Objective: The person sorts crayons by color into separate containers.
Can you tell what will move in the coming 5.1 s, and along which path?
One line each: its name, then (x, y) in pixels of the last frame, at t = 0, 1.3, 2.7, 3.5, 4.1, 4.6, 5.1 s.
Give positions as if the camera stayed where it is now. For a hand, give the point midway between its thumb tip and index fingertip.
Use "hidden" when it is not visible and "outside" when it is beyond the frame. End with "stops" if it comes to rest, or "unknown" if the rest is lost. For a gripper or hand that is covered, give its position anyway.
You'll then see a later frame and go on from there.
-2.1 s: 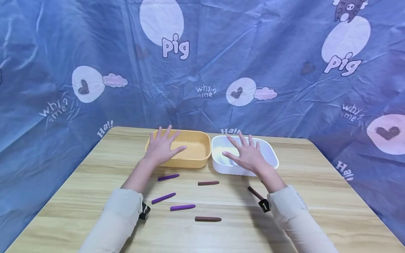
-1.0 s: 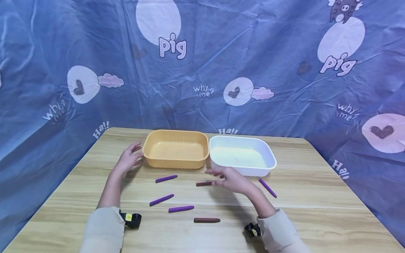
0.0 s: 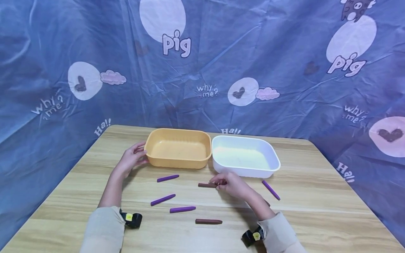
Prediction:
brown crayon: (208, 186) (208, 184) (191, 139) (184, 137) (182, 141) (182, 147) (184, 151)
right hand: (218, 187) (219, 185) (200, 140) (193, 138) (190, 142) (190, 146) (191, 150)

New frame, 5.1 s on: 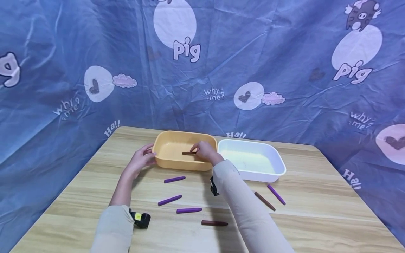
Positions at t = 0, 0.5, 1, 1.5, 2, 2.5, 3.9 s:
brown crayon: (215, 223) (215, 223) (215, 223) (215, 223) (215, 223) (214, 223) (216, 207)
right hand: (198, 153) (199, 148) (214, 166) (223, 200) (225, 221) (222, 227) (226, 209)

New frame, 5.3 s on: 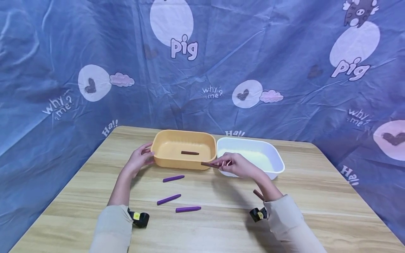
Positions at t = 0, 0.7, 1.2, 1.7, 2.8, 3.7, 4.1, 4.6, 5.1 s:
brown crayon: (211, 165) (203, 147) (194, 140) (194, 138) (191, 148) stops
right hand: (220, 167) (212, 148) (202, 140) (201, 139) (198, 148) (209, 141) (237, 155) (257, 176) (269, 190)

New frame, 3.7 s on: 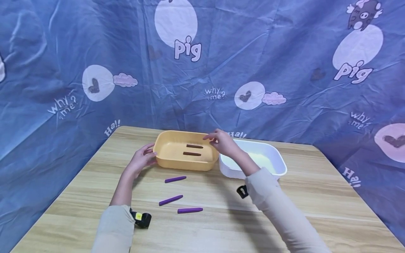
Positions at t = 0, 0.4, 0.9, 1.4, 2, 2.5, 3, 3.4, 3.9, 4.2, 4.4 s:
brown crayon: (266, 200) (266, 200) (266, 200) (266, 200) (266, 200) (265, 199) (265, 195) (264, 190) (256, 183) (249, 176) (243, 171)
right hand: (211, 142) (239, 156) (260, 177) (272, 192) (273, 205) (273, 203) (273, 199) (272, 193) (265, 185) (258, 178) (252, 173)

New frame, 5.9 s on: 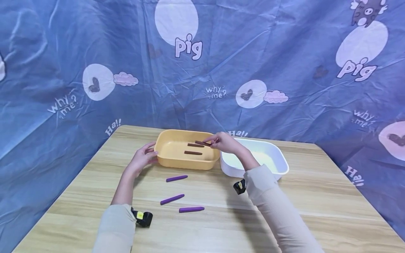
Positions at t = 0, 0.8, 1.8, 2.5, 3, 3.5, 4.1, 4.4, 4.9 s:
brown crayon: (204, 144) (195, 141) (193, 148) stops
right hand: (212, 145) (202, 141) (200, 147) (199, 144) (218, 138) (265, 147) (291, 163) (294, 165) (293, 166)

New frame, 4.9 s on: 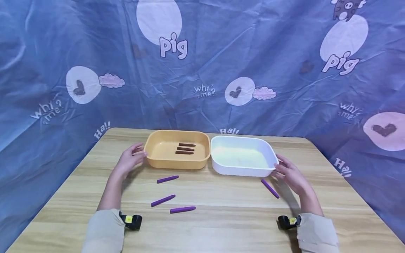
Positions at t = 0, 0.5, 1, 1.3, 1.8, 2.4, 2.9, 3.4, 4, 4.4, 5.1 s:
purple crayon: (163, 200) (163, 200) (163, 200) (163, 200) (164, 199) (166, 197) (172, 188) (180, 182) (196, 168) (203, 160) (218, 148)
left hand: (146, 148) (154, 147) (166, 185) (163, 202) (163, 203) (166, 201) (170, 192) (178, 186) (195, 171) (204, 162) (217, 149)

